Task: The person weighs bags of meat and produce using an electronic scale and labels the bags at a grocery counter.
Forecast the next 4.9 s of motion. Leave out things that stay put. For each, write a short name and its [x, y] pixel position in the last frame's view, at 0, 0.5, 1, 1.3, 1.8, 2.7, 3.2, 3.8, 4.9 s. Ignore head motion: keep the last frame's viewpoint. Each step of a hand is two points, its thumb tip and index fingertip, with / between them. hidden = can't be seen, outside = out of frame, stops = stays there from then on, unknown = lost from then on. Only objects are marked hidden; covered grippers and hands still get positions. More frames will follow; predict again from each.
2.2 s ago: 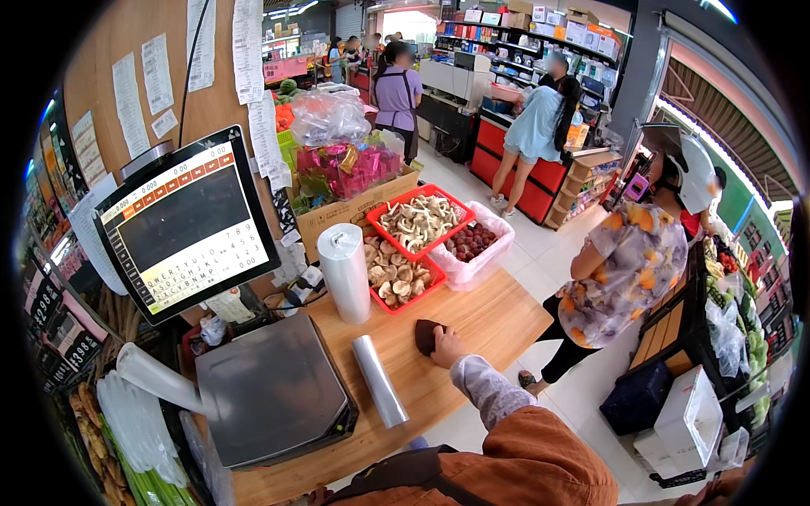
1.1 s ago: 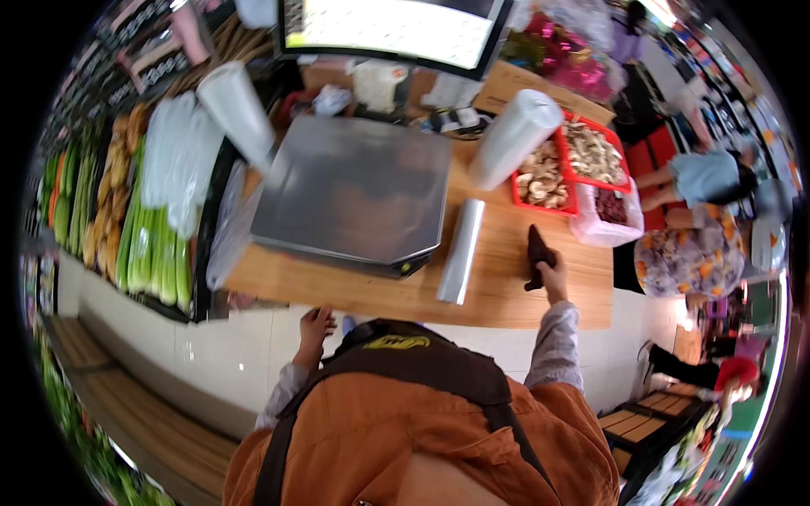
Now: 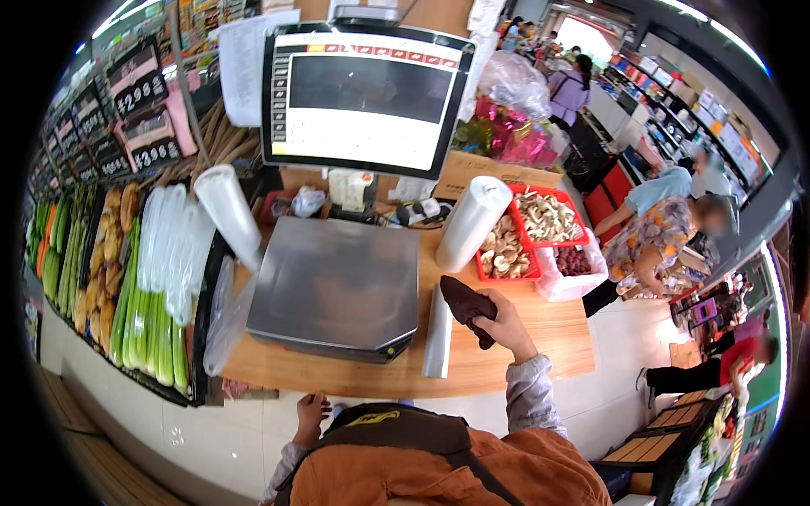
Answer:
dark brown cloth: [467, 307] [493, 326] [479, 332] stops
right hand: [477, 319]/[477, 298] [495, 327]/[501, 320] [476, 342]/[491, 326] stops

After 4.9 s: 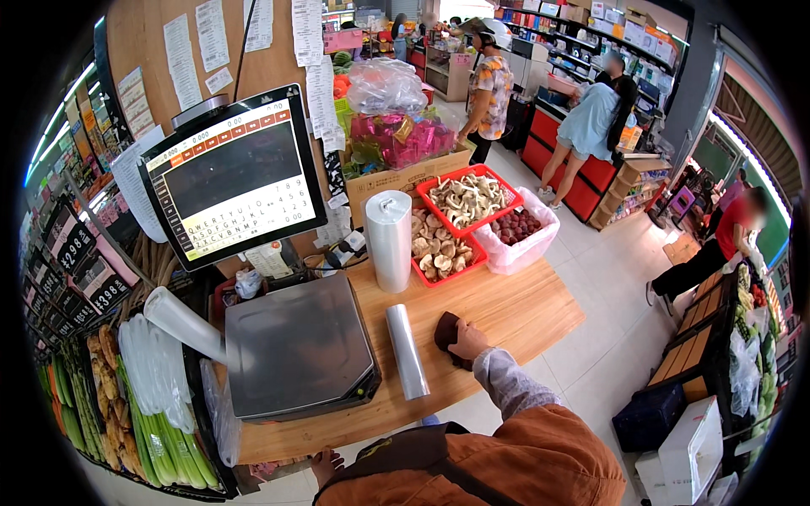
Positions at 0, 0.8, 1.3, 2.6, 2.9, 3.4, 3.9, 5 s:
dark brown cloth: [447, 334] [447, 334] [446, 334] [448, 333] [447, 330] [444, 353] stops
clear plastic bag of red meat: hidden hidden hidden [673, 361] [673, 361] [673, 361] [440, 319] [328, 347]
right hand: [450, 347]/[462, 325] [449, 347]/[460, 326] [449, 347]/[460, 325] [452, 346]/[462, 324] [448, 351]/[459, 329] [498, 357]/[503, 359] [416, 314]/[413, 310] [356, 377]/[356, 378]

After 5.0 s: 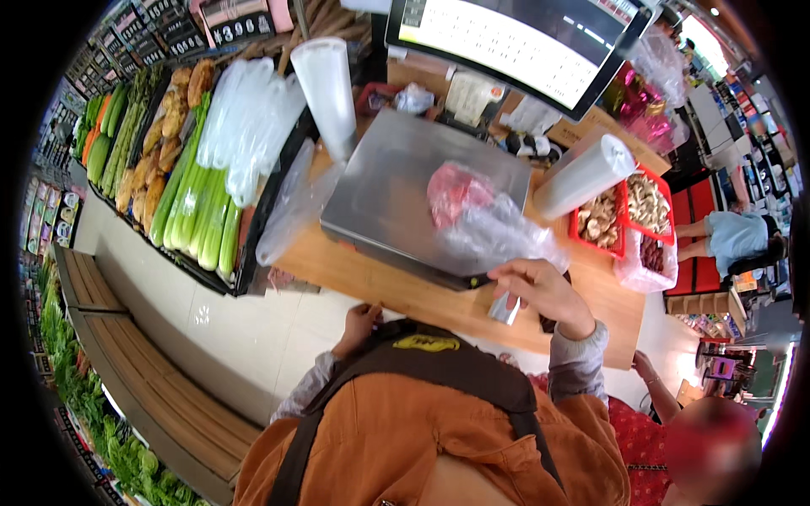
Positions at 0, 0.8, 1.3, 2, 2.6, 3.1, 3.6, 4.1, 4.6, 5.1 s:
left hand: [376, 304]/[379, 315] [379, 305]/[379, 314] [379, 305]/[379, 313] [380, 304]/[378, 316] [375, 303]/[374, 317] [371, 310]/[369, 322] [391, 308]/[387, 317] [383, 312]/[380, 320] [383, 270]/[384, 278] [528, 129]/[528, 106]
right hand: [505, 274]/[496, 273] [490, 84]/[498, 78] [488, 69]/[498, 65] [497, 76]/[505, 54] [561, 186]/[565, 185] [526, 126]/[531, 118] [471, 296]/[478, 296] [456, 350]/[457, 356] [458, 340]/[462, 348] [470, 356]/[475, 364]

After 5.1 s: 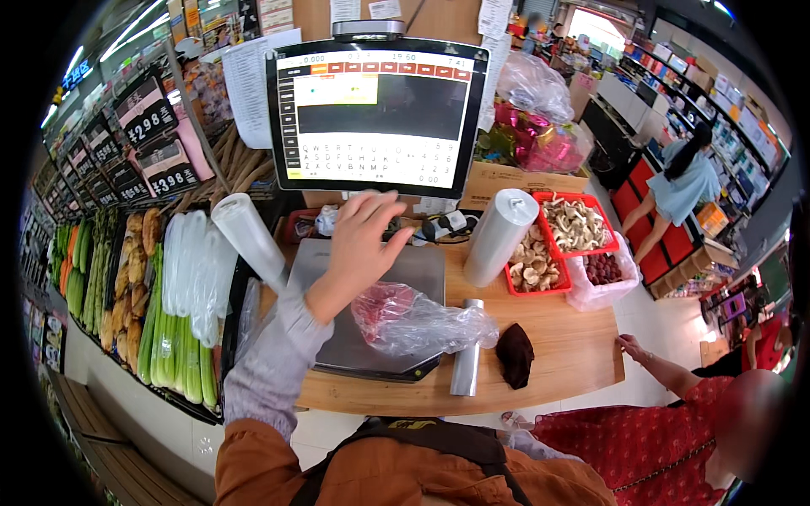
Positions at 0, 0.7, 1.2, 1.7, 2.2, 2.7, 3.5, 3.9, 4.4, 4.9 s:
clear plastic bag of red meat: [408, 320] [402, 318] [382, 313] [340, 302] [350, 307] [373, 312] [383, 310] stops
left hand: [404, 233]/[398, 213] [426, 204]/[420, 174] [360, 235]/[354, 211] [307, 243]/[299, 223] [320, 252]/[314, 234] [335, 339]/[330, 327] [345, 394]/[345, 400] stops
right hand: [458, 431]/[468, 436] [455, 346]/[461, 334] [407, 310]/[407, 299] [343, 273]/[348, 269] [352, 283]/[348, 277] [410, 299]/[415, 283] [417, 223]/[420, 202] [436, 203]/[445, 182] [415, 222]/[419, 203] [431, 200]/[438, 181]

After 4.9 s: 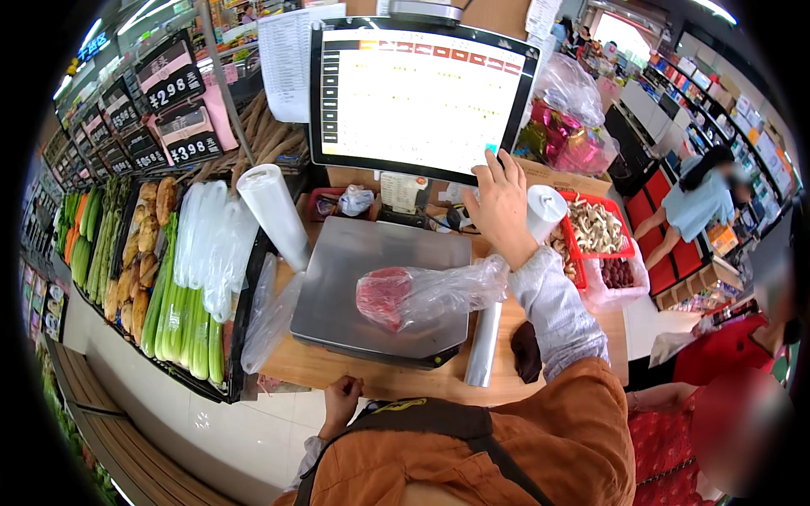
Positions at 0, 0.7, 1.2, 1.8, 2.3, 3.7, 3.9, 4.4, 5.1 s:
clear plastic bag of red meat: [409, 295] [409, 295] [409, 295] [409, 295] [409, 295] [529, 337] [572, 359] [605, 372] [662, 398]
left hand: [360, 382]/[359, 388] [347, 402]/[349, 407] [338, 390]/[338, 394] [390, 326]/[389, 315] [387, 356]/[383, 350] [371, 373]/[372, 359] [374, 379]/[375, 373] [392, 384]/[395, 379] [381, 392]/[377, 397]
right hand: [469, 189]/[479, 171] [360, 110]/[365, 86] [445, 301]/[448, 301] [449, 368]/[455, 365] [395, 303]/[405, 305] [543, 318]/[539, 296] [600, 350]/[602, 336] [631, 366]/[637, 361] [524, 360]/[526, 356]

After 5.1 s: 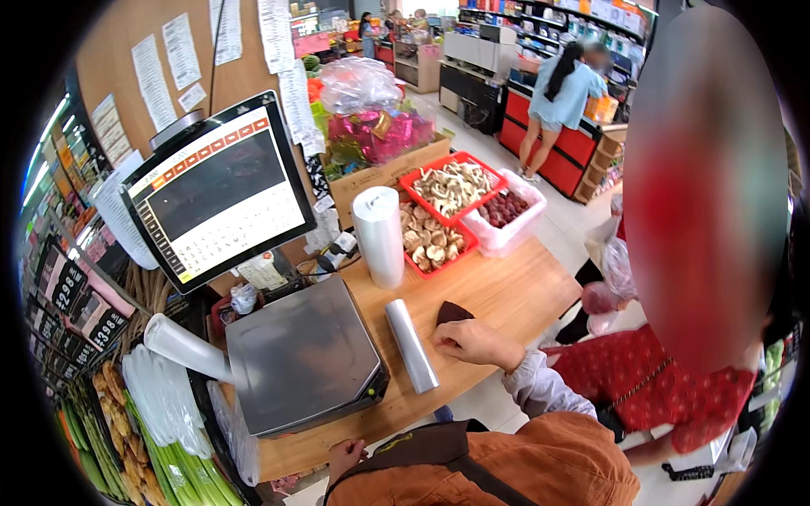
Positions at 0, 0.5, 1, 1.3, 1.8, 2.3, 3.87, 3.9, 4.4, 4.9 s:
clear plastic bag of pale yellow shoots: [600, 243] [600, 243] [600, 243] [600, 243] [430, 310] [311, 331] [291, 371] stops
left hand: [361, 441]/[363, 446] [346, 434]/[353, 442] [344, 432]/[351, 441] [343, 434]/[351, 443] [343, 430]/[346, 436] [345, 449]/[354, 455] [323, 466]/[332, 468] [322, 464]/[331, 465] [306, 430]/[300, 420] [287, 398]/[284, 396]
right hand: [442, 346]/[443, 341] [448, 332]/[447, 325] [485, 280]/[489, 268] [540, 241]/[574, 231] [437, 261]/[425, 265] [279, 319]/[272, 309] [199, 273]/[189, 254] [213, 281]/[205, 263] [411, 362]/[408, 353] [399, 391]/[397, 381]

